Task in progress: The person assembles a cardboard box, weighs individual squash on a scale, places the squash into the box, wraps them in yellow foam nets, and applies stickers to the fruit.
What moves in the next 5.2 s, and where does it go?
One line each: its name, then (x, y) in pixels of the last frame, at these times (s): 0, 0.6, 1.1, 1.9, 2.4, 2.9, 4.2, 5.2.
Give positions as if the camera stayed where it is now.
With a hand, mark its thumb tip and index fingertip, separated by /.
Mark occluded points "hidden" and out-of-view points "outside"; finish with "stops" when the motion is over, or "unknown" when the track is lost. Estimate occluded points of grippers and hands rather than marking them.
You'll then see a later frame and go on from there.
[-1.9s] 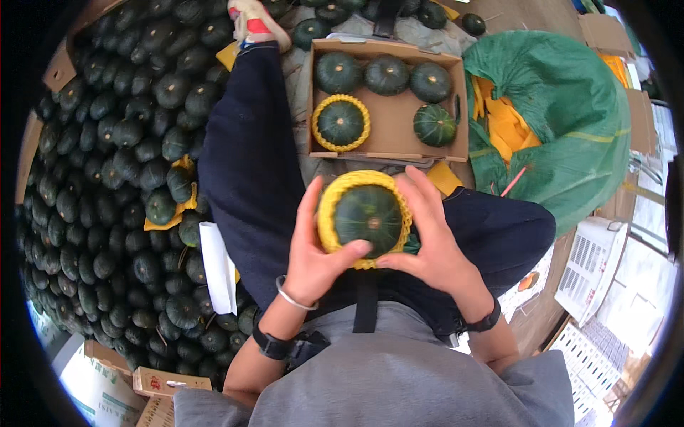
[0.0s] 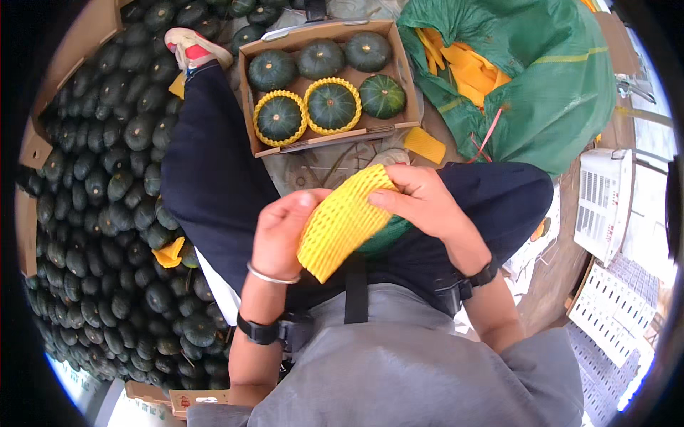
striped green squash: (382, 96) (382, 96) (375, 134) (341, 191) (363, 143) (380, 105) stops
yellow foam net: (344, 221) (361, 237) (376, 137) (343, 191) (357, 147) (379, 106) stops
yellow foam net: (168, 253) (168, 253) (168, 253) (168, 253) (168, 253) (181, 251) (331, 204) (307, 215)
left hand: (319, 201)/(328, 188) (314, 172)/(360, 158) (336, 123)/(340, 124) (327, 209)/(309, 163) (272, 203)/(240, 167) (173, 251)/(175, 251) (332, 203)/(322, 178) (284, 200)/(283, 167)
right hand: (367, 207)/(370, 197) (405, 196)/(388, 174) (394, 108)/(404, 96) (372, 217)/(360, 145) (361, 166)/(349, 110) (382, 128)/(378, 96) (343, 176)/(337, 159) (346, 213)/(351, 188)

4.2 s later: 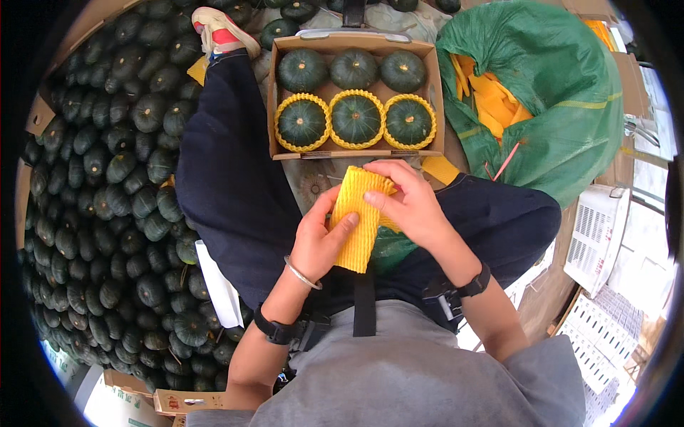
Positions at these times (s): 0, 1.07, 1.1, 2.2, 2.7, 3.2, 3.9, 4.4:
dark green squash: (302, 70) (302, 70) (302, 70) (302, 70) (326, 200) (319, 186) (296, 77) (303, 72)
yellow foam net: (359, 218) (346, 228) (345, 222) (313, 103) (323, 193) (306, 188) (290, 78) (303, 72)
yellow foam net: hidden (356, 179) (356, 179) (356, 179) (356, 179) (356, 179) (356, 179) (321, 182)
left hand: (358, 216)/(349, 188) (313, 209)/(318, 175) (310, 208)/(315, 174) (272, 104)/(277, 102) (287, 182)/(332, 175) (343, 221)/(287, 160) (283, 129)/(279, 122) (280, 155)/(266, 136)
right hand: (375, 191)/(370, 172) (380, 231)/(386, 206) (381, 237)/(385, 208) (339, 70)/(351, 67) (359, 140)/(346, 121) (325, 235)/(302, 158) (299, 101)/(285, 65) (335, 186)/(323, 170)

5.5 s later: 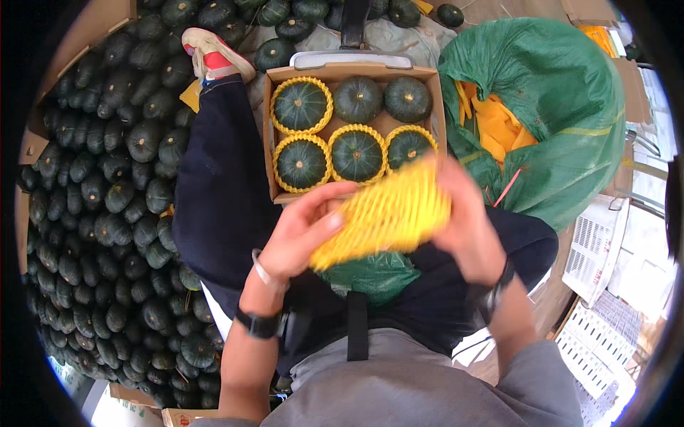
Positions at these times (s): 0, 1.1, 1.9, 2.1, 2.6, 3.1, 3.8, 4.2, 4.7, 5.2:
dark green squash: (358, 99) (352, 264) (366, 93) (354, 98) stops
yellow foam net: (383, 213) (353, 266) (362, 94) (351, 102) stops
dark green squash: (407, 99) (407, 99) (407, 99) (407, 99) (407, 99) (407, 99) (407, 99) (407, 99) (407, 99) (410, 128)
yellow foam net: hidden hidden hidden (228, 311) (228, 311) (228, 311) (333, 319) (380, 296) (429, 227) (408, 127)
blank white backing paper: (217, 313) (217, 313) (217, 313) (221, 298) (224, 299) (171, 294) stops
left hand: (342, 210)/(351, 183) (343, 277)/(322, 220) (160, 278)/(158, 263) (244, 317)/(241, 308) (238, 304)/(234, 298) (220, 296)/(205, 291) (317, 295)/(324, 287) (373, 278)/(358, 227) (390, 219)/(394, 200) (370, 122)/(376, 119)
right hand: (436, 179)/(419, 163) (367, 285)/(373, 213) (377, 112)/(351, 81) (361, 112)/(338, 78) (383, 223)/(385, 201) (365, 261)/(362, 243) (341, 278)/(344, 268) (384, 274)/(381, 253) (471, 183)/(463, 173) (431, 103)/(441, 97)

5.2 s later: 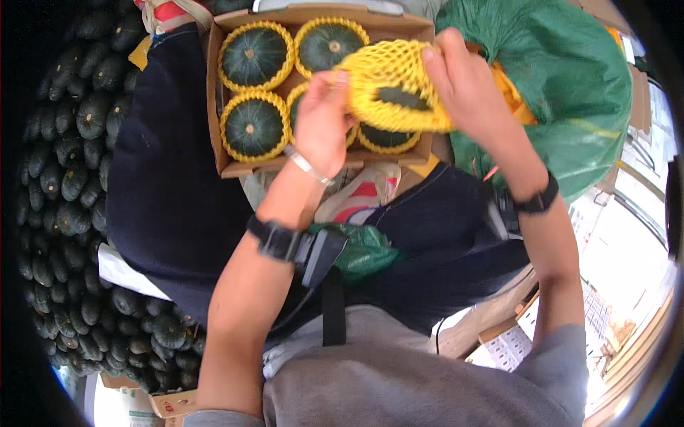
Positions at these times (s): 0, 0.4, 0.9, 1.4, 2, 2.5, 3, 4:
dark green squash: (395, 85) (370, 230) (349, 259) (397, 125) (378, 60) (393, 52) stops
yellow foam net: (393, 85) (373, 230) (354, 267) (386, 123) (373, 58) (393, 52) stops
blank white backing paper: (128, 273) (128, 273) (128, 273) (128, 273) (128, 273) (143, 271) (168, 286) hidden
cardboard tray of sticker sheets: (174, 404) (174, 404) (174, 404) (174, 404) (174, 404) (174, 404) (174, 404) (195, 351)
left hand: (344, 75)/(352, 71) (307, 159)/(359, 155) (324, 277)/(305, 190) (356, 119)/(339, 62) (354, 78)/(333, 26) (169, 281)/(164, 292) (247, 342)/(223, 330) (237, 327)/(222, 326)
right hand: (425, 57)/(439, 53) (415, 160)/(405, 171) (394, 293)/(378, 192) (379, 151)/(393, 85) (379, 86)/(367, 45) (407, 160)/(404, 131) (256, 322)/(228, 267) (539, 181)/(545, 172)

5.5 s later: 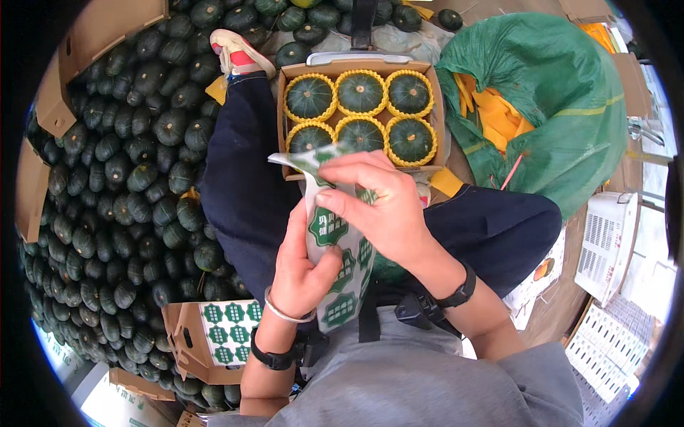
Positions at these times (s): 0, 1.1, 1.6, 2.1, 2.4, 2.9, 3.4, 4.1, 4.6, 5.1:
sheet of green stickers: (337, 240) (293, 189) (306, 229) (279, 224) (296, 213) (267, 219) (234, 225) (278, 162) (264, 182) (255, 180)
green label sticker: (326, 158) (407, 139) stops
green label sticker: (327, 224) (298, 172) (336, 167) (350, 128) (358, 138) stops
green label sticker: (340, 270) (313, 225) (298, 261) (273, 246) (288, 220) (275, 239) (308, 146) stops
green label sticker: (340, 311) (325, 252) (303, 294) (278, 269) (290, 261) (291, 273) (225, 280) (296, 205) (291, 220) (303, 93)
left hand: (333, 251)/(317, 189) (301, 209)/(299, 201) (293, 258)/(289, 224) (269, 247)/(269, 244) (287, 222)/(291, 233) (298, 272)/(294, 257) (230, 287)/(231, 266) (322, 220)/(326, 226) (314, 239)/(309, 238) (275, 244)/(266, 251)
right hand: (332, 199)/(328, 166) (329, 198)/(320, 162) (355, 161)/(353, 163) (347, 151)/(354, 122) (327, 216)/(318, 190) (306, 252)/(294, 235) (312, 167)/(312, 157) (338, 243)/(328, 208) (334, 225)/(327, 217) (310, 130)/(305, 111)

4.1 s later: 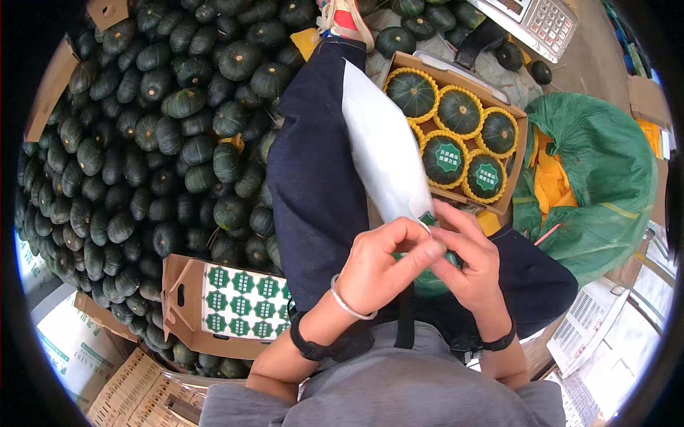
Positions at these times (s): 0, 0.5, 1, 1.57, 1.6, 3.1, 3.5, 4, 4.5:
sheet of green stickers: (390, 155) (369, 169) (360, 156) (359, 152) (358, 152) (374, 198) (330, 175) (189, 195) (198, 194)
green label sticker: (425, 221) (418, 239) (419, 90) stops
green label sticker: hidden hidden hidden hidden hidden (421, 184) (506, 130) (514, 142) (512, 132)
left hand: (434, 242)/(428, 245) (412, 254)/(408, 252) (358, 241)/(347, 247) (374, 211)/(363, 182) (383, 212)/(365, 176) (367, 256)/(356, 199) (264, 247)/(265, 197) (189, 244)/(197, 240) (207, 284)/(200, 278)
right hand: (427, 263)/(432, 227) (437, 248)/(430, 236) (405, 126)/(408, 105) (384, 222)/(400, 162) (378, 228)/(396, 169) (418, 194)/(411, 188) (497, 142)/(501, 136) (510, 150)/(514, 150) (493, 119)/(511, 105)

